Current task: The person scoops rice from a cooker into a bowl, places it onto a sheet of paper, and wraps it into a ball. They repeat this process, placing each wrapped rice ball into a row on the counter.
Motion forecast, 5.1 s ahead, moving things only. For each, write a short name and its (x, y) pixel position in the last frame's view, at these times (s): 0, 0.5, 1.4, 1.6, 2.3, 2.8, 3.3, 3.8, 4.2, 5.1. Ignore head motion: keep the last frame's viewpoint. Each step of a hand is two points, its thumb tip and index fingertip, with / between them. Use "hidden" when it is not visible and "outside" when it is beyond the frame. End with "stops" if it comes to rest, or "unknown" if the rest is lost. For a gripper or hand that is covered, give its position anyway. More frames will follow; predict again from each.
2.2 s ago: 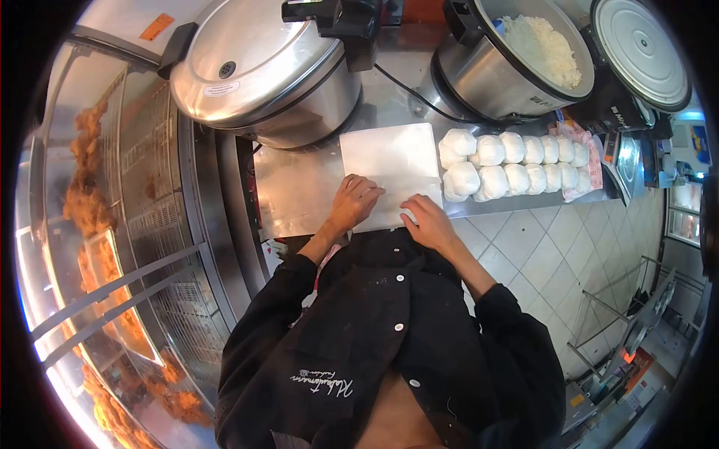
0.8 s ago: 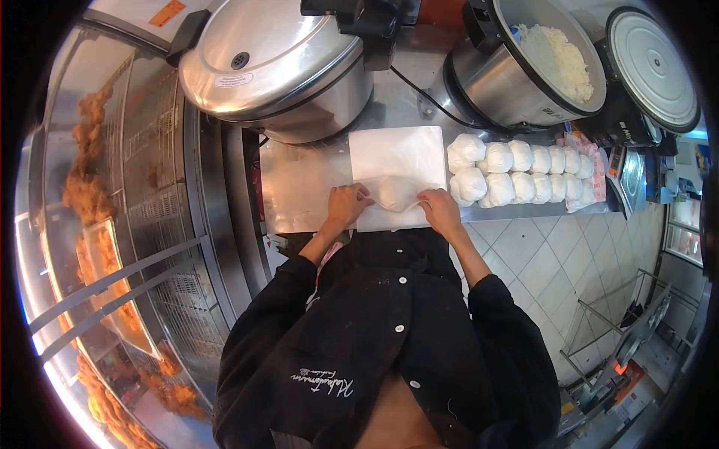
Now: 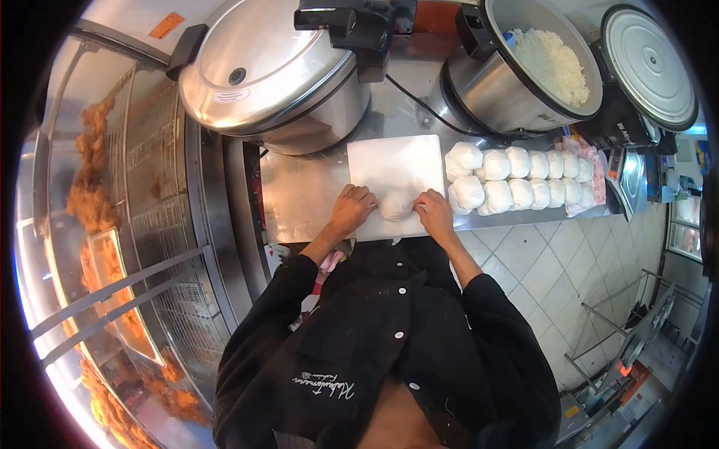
rice ball wrapped in white paper: (395, 204) (395, 203) (386, 188) (393, 184) (506, 189) (550, 193) (576, 197) (575, 193) (576, 191) (588, 183)
left hand: (375, 206)/(373, 202) (376, 221)/(379, 207) (372, 213)/(373, 200) (372, 194)/(379, 180) (513, 190)/(509, 164) (535, 205)/(535, 175) (474, 164)/(468, 157) (473, 172)/(466, 165) (472, 167)/(466, 162) (423, 172)/(417, 163)
right hand: (415, 205)/(418, 200) (415, 210)/(414, 200) (373, 185)/(395, 180) (385, 183)/(414, 169) (528, 186)/(531, 167) (563, 175)/(560, 177) (589, 181)/(585, 183) (589, 180)/(584, 184) (584, 172)/(585, 174) (603, 170)/(606, 168)

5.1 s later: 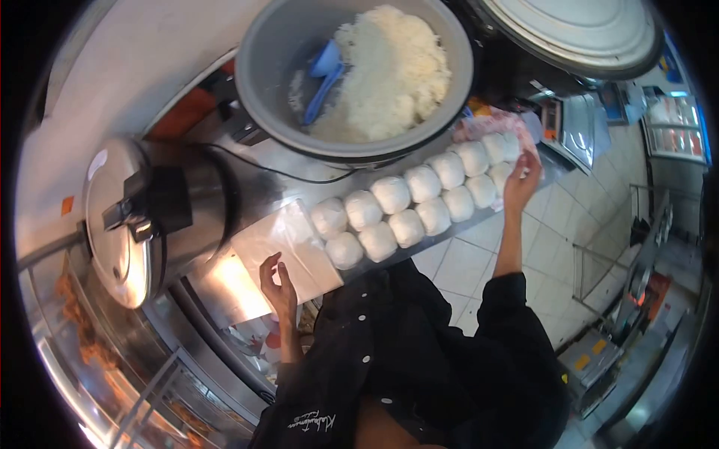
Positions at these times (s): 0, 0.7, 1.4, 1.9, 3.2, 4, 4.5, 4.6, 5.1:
blue plastic rice scoop: (326, 63) (331, 54) (333, 56) (418, 63) (357, 18) (292, 107) (269, 103) (273, 104) (310, 94)
left hand: (282, 261)/(277, 250) (282, 278)/(251, 274) (268, 279)/(249, 273) (245, 266)/(231, 257) (268, 200)/(261, 177) (294, 202)/(271, 156) (308, 196)/(277, 139) (309, 194)/(279, 139) (289, 199)/(270, 150)
right hand: (521, 154)/(527, 148) (342, 82)/(339, 79) (365, 45)/(355, 35) (459, 53)/(458, 44) (370, 30)/(372, 25) (318, 110)/(329, 112) (295, 115)/(306, 116) (302, 108)/(311, 108) (349, 80)/(343, 82)

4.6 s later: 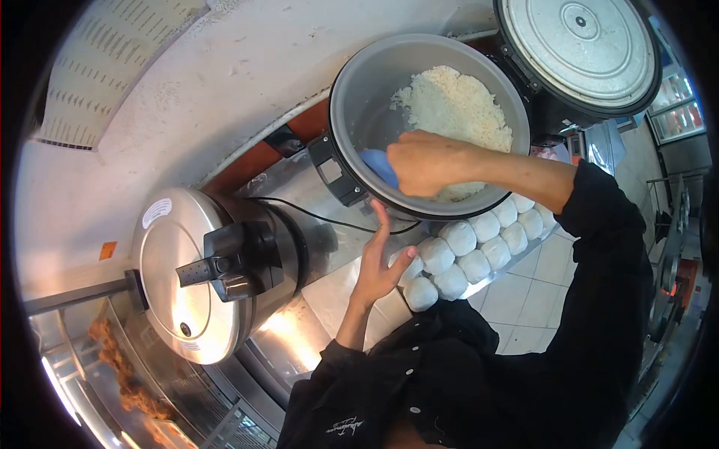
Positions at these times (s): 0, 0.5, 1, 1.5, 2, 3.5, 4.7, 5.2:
blue plastic rice scoop: (377, 165) (400, 153) (420, 182) (359, 306) (363, 302) hidden hidden hidden
left hand: (416, 246)/(378, 197) (395, 252)/(371, 207) (325, 329)/(311, 312) (339, 335)/(315, 316) (355, 331)/(329, 298) (348, 328)/(345, 322) (357, 327)/(349, 315) (298, 319)/(300, 314)
right hand: (412, 171)/(417, 170) (441, 143)/(429, 143) (450, 239)/(436, 217) (387, 321)/(368, 317) (388, 325)/(372, 316) (372, 322)/(373, 319) (363, 305)/(355, 302) (371, 311)/(366, 309)

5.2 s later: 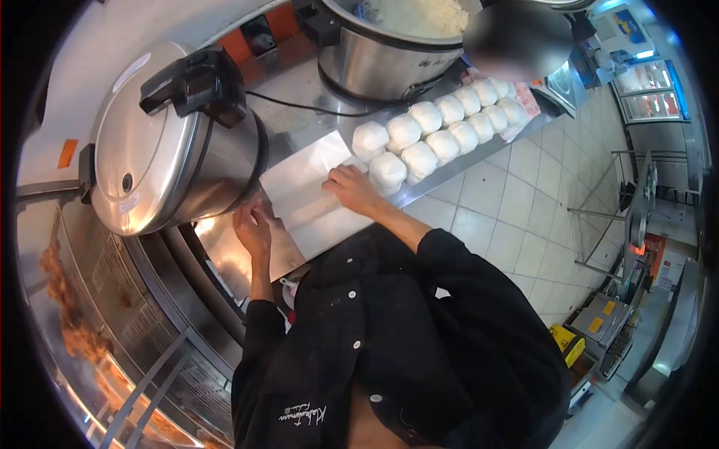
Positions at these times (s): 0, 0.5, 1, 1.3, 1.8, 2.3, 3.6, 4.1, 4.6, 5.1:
rice ball wrapped in white paper: (313, 196) (322, 196) (325, 199) (324, 193) (326, 197) (316, 194) (394, 180) (521, 92) (507, 91) hidden
left hand: (254, 208)/(256, 199) (312, 212)/(313, 196) (306, 219)/(302, 211) (298, 199)/(290, 191) (303, 215)/(303, 208) (317, 228)/(306, 207) (398, 183)/(390, 171) (377, 162)/(372, 157) (333, 203)/(322, 199) (320, 197)/(311, 189)
right hand: (335, 189)/(329, 187) (336, 197)/(331, 193) (347, 198)/(342, 193) (341, 180)/(331, 166) (344, 193)/(341, 188) (334, 199)/(330, 187) (405, 163)/(403, 148) (524, 73)/(530, 82) (506, 73)/(512, 72) outside

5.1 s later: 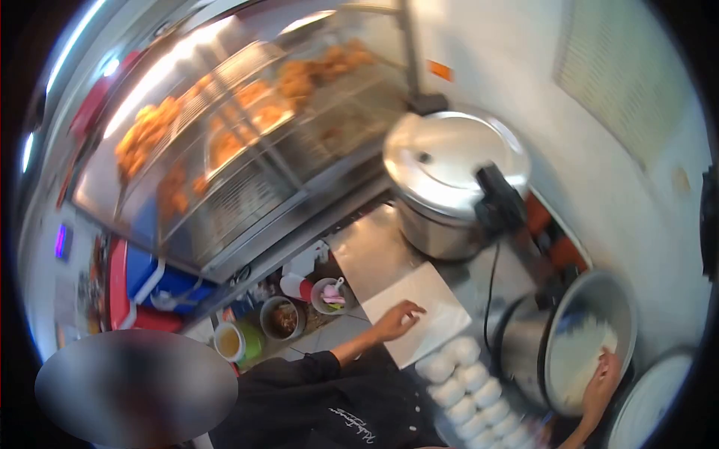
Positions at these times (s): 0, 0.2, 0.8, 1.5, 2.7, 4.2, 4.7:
blue plastic rice scoop: (572, 322) (576, 322) (586, 321) (588, 365) (560, 333) (581, 344) (424, 314)
mound of white rice: hidden hidden hidden hidden (561, 331) (582, 340) hidden
left hand: (417, 316)/(424, 309) (399, 313)/(406, 308) (406, 297)/(412, 292) (538, 356)/(540, 296) (540, 355)/(538, 294) (415, 305)/(435, 292) (390, 311)/(416, 284)
right hand: (611, 359)/(611, 347) (579, 322)/(578, 318) (597, 322)/(597, 318) (596, 385)/(597, 385) (567, 357)/(562, 368) (586, 366)/(574, 366) (413, 337)/(429, 320)

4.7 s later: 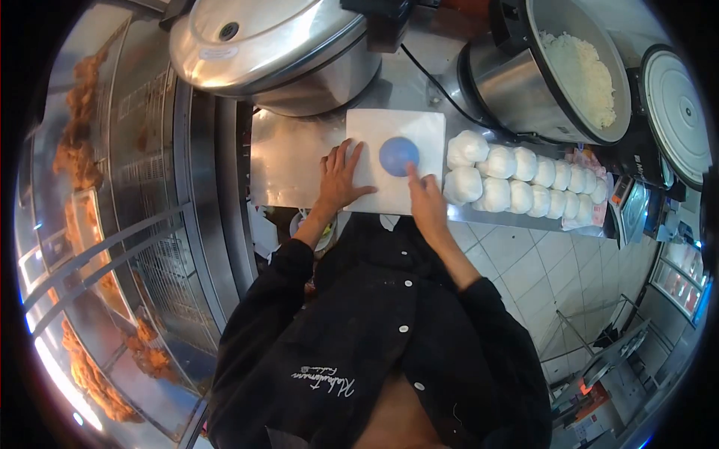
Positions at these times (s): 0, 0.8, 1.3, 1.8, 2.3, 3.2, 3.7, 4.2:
blue plastic rice scoop: (399, 156) (392, 164) (611, 84) (563, 75) hidden hidden hidden hidden
left hand: (370, 187)/(361, 141) (375, 185)/(394, 129) (377, 214)/(381, 200) (380, 204)/(380, 198) (378, 211)/(381, 198) (379, 183)/(378, 174) (377, 181)/(375, 177) (374, 158)/(376, 149)
right hand: (416, 186)/(414, 159) (407, 201)/(404, 172) (604, 118)/(629, 108) (404, 208)/(404, 197) (396, 209)/(395, 197) (397, 179)/(403, 177) (400, 184)/(404, 182) (401, 168)/(409, 166)

